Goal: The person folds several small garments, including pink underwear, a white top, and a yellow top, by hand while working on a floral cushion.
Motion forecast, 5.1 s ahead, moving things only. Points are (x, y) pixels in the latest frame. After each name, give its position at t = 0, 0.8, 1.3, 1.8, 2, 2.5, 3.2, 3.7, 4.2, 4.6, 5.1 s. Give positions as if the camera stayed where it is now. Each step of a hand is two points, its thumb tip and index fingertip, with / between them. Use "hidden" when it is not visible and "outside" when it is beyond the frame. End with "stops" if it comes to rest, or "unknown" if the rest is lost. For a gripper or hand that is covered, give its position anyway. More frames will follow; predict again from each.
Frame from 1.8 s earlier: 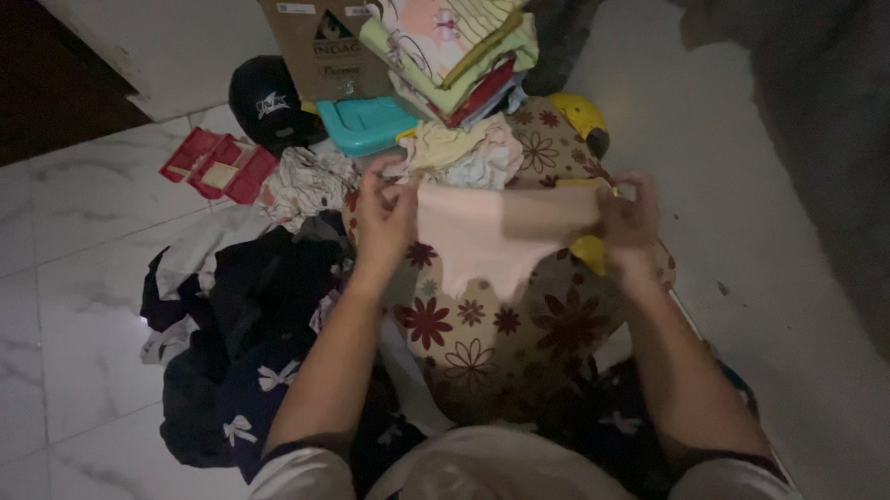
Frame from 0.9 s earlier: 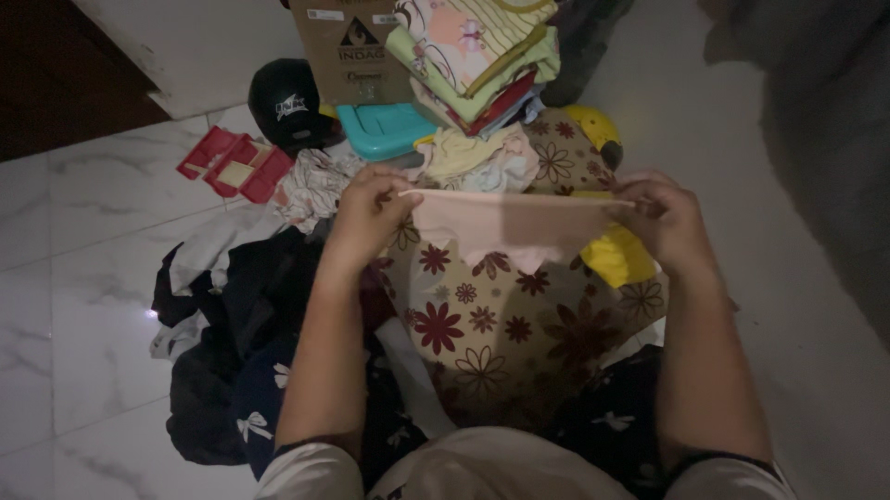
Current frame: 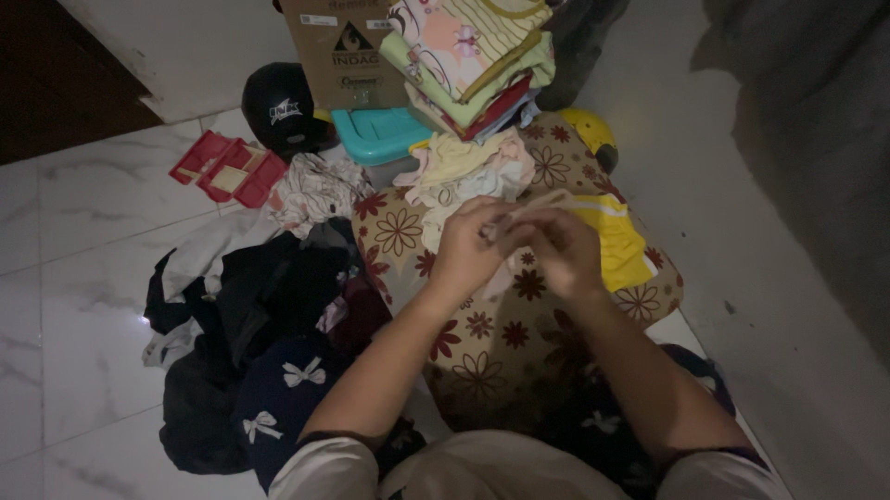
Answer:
small pink garment: (517, 233) (539, 247) (549, 243) (558, 238) (556, 242) (557, 234) (558, 229) (556, 237) (537, 266) (515, 254) (507, 213)
left hand: (526, 234)/(519, 210) (519, 260)/(507, 268) (523, 261)/(543, 267) (532, 288)/(537, 268) (525, 303)/(544, 278) (524, 288)/(518, 249) (495, 237)/(496, 226) (504, 231)/(508, 214) (523, 254)/(526, 237) (482, 227)/(495, 219) (424, 182)/(427, 175)
right hand: (528, 232)/(519, 223) (552, 214)/(555, 209) (573, 199)/(574, 191) (597, 189)/(593, 186) (597, 189)/(595, 187) (590, 190)/(590, 185) (596, 190)/(595, 187) (566, 221)/(562, 213) (555, 236)/(544, 226) (574, 243)/(569, 234) (586, 213)/(599, 206)

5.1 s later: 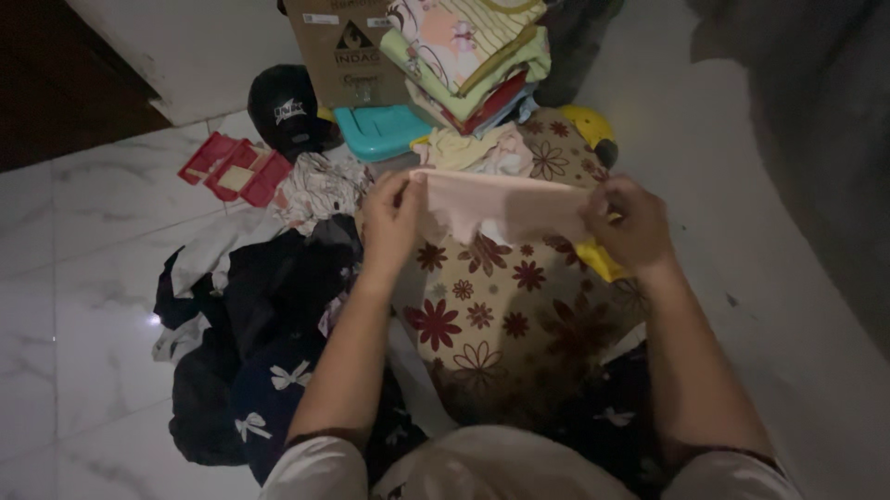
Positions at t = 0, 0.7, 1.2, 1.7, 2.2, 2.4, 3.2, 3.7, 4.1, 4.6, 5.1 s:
small pink garment: (503, 208) (490, 211) (483, 213) (477, 202) (478, 198) (480, 199) (472, 206) (483, 206) (489, 230) (492, 231) (495, 272)
left hand: (420, 178)/(424, 171) (403, 177)/(402, 164) (395, 176)/(397, 169) (387, 175)/(391, 164) (387, 178)/(393, 157) (390, 173)/(395, 155) (386, 169)/(378, 150) (387, 177)/(387, 173) (423, 183)/(418, 180) (505, 229)/(493, 207) (501, 232)/(507, 209)
right hand: (583, 207)/(596, 201) (585, 191)/(579, 184) (579, 187)/(575, 179) (574, 181)/(567, 179) (573, 179)/(569, 170) (584, 175)/(579, 161) (559, 195)/(557, 177) (590, 178)/(585, 181) (572, 186)/(575, 199) (512, 233)/(508, 213) (514, 228)/(513, 222)

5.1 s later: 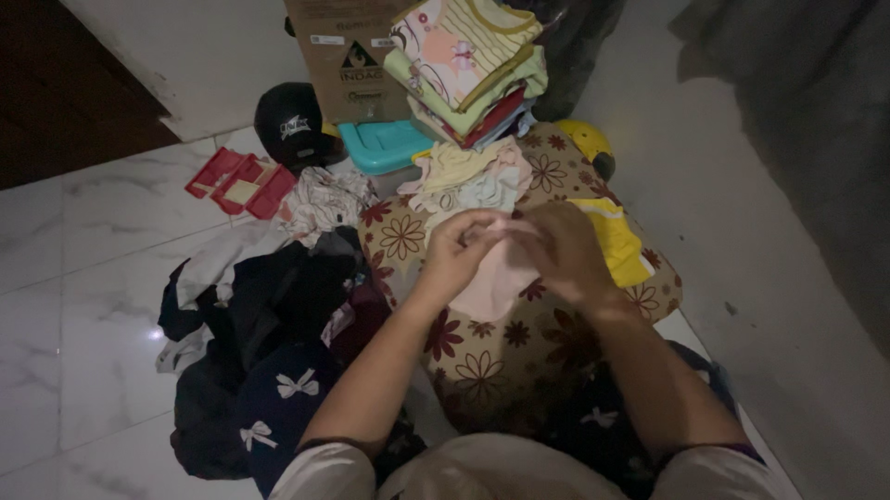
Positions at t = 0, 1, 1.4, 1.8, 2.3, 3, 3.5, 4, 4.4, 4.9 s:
white sleeveless top: (487, 193) (487, 193) (487, 193) (487, 193) (487, 193) (474, 184) (456, 177) (456, 202) (461, 204) (465, 199)
left hand: (500, 236)/(506, 214) (463, 263)/(443, 245) (471, 304)/(464, 294) (468, 312)/(464, 301) (495, 299)/(473, 256) (483, 245)/(464, 218) (486, 197)/(466, 137) (461, 180)/(462, 173) (477, 180)/(484, 173) (486, 184)/(486, 171)
right hand: (513, 232)/(511, 226) (539, 245)/(541, 232) (532, 248)/(538, 226) (527, 246)/(539, 227) (503, 273)/(521, 231) (498, 213)/(506, 181) (513, 194)/(510, 171) (527, 177)/(519, 162) (483, 202)/(493, 166) (505, 195)/(497, 199)

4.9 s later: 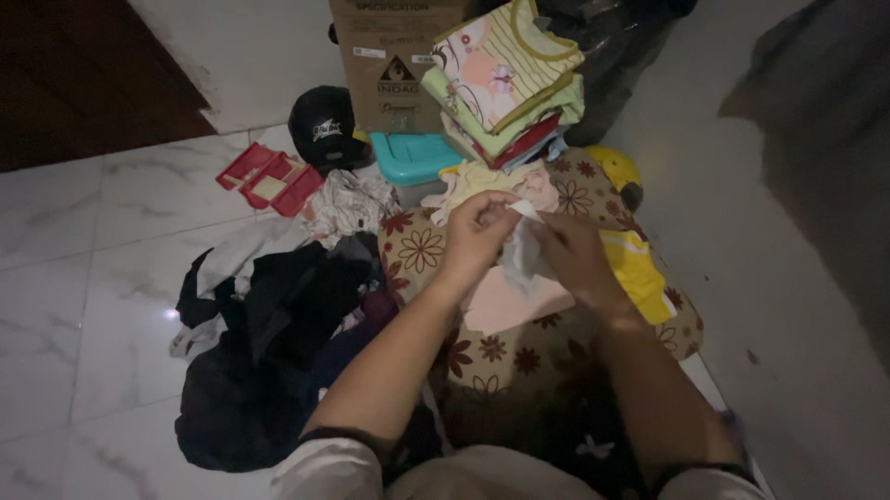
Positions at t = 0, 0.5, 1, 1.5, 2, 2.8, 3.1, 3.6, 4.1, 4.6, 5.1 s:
white sleeveless top: (521, 250) (520, 269) (515, 275) (528, 232) (541, 264) (550, 267) (517, 275) (516, 241) (525, 230) (538, 253) (552, 243)
left hand: (518, 215)/(519, 201) (530, 227)/(537, 213) (533, 236)/(536, 229) (492, 199)/(507, 196) (496, 214)/(507, 216) (538, 282)/(531, 229) (505, 228)/(522, 226) (470, 206)/(495, 214) (425, 207)/(441, 203) (462, 212)/(460, 207) (448, 205)/(455, 190)
right hand: (536, 228)/(527, 230) (542, 245)/(541, 239) (541, 239)/(539, 239) (591, 214)/(574, 210) (578, 226)/(590, 215) (563, 236)/(544, 240) (525, 288)/(539, 246) (537, 269)/(529, 248) (606, 253)/(618, 250) (658, 207)/(661, 203) (706, 249)/(684, 265)

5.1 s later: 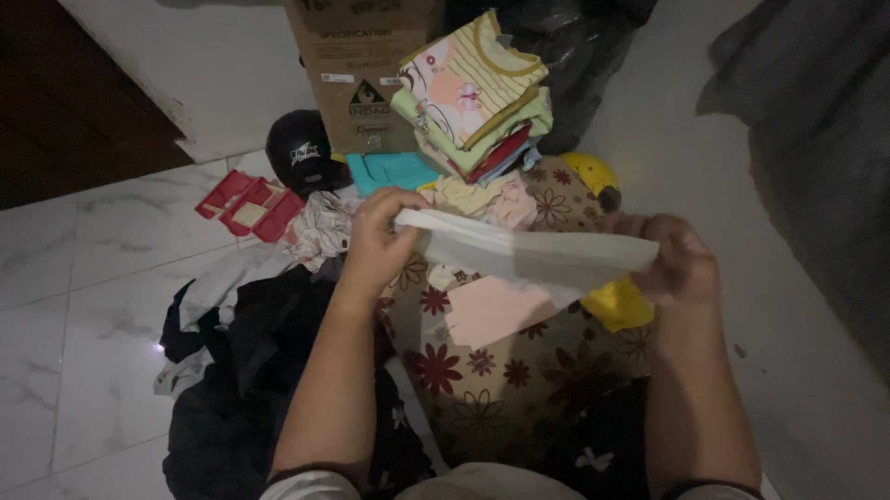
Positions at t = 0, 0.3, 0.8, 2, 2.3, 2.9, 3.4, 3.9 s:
white sleeveless top: (521, 254) (518, 280) (536, 273) (531, 269) (532, 270) (522, 261) (509, 253) (512, 224)
left hand: (418, 223)/(424, 209) (435, 264)/(429, 254) (464, 266)/(456, 260) (452, 263)/(453, 243) (438, 247)/(436, 229) (421, 226)/(400, 217) (402, 208)/(385, 192) (414, 192)/(410, 191)
right hand: (668, 250)/(649, 267) (672, 214)/(653, 233) (684, 210)/(664, 219) (661, 227)/(652, 237) (650, 224)/(656, 240) (654, 233)/(673, 237) (642, 227)/(649, 213) (644, 199)/(651, 205)

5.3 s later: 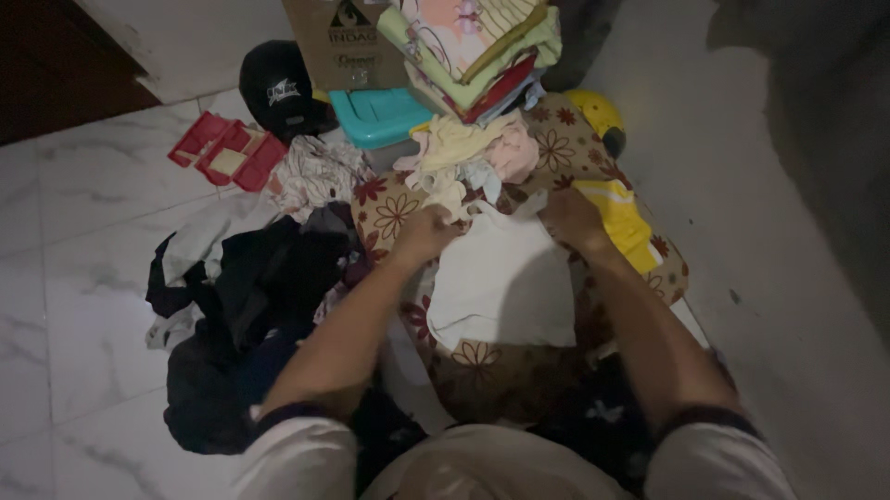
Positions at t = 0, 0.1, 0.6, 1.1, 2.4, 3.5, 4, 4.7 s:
white sleeveless top: (502, 282) (500, 280) (500, 276) (499, 274) (498, 276) (504, 258) (500, 239) (500, 239)
left hand: (458, 233)/(446, 219) (465, 212)/(445, 204) (461, 202)/(459, 197) (476, 186)/(469, 188) (483, 191)/(473, 167) (447, 272)/(446, 258) (435, 205)/(427, 214) (449, 279)/(452, 252)
right hand: (543, 206)/(547, 208) (536, 201)/(539, 201) (533, 189)/(524, 184) (527, 187)/(521, 184) (528, 187)/(531, 175) (562, 282)/(557, 266) (559, 214)/(568, 202) (542, 273)/(542, 267)

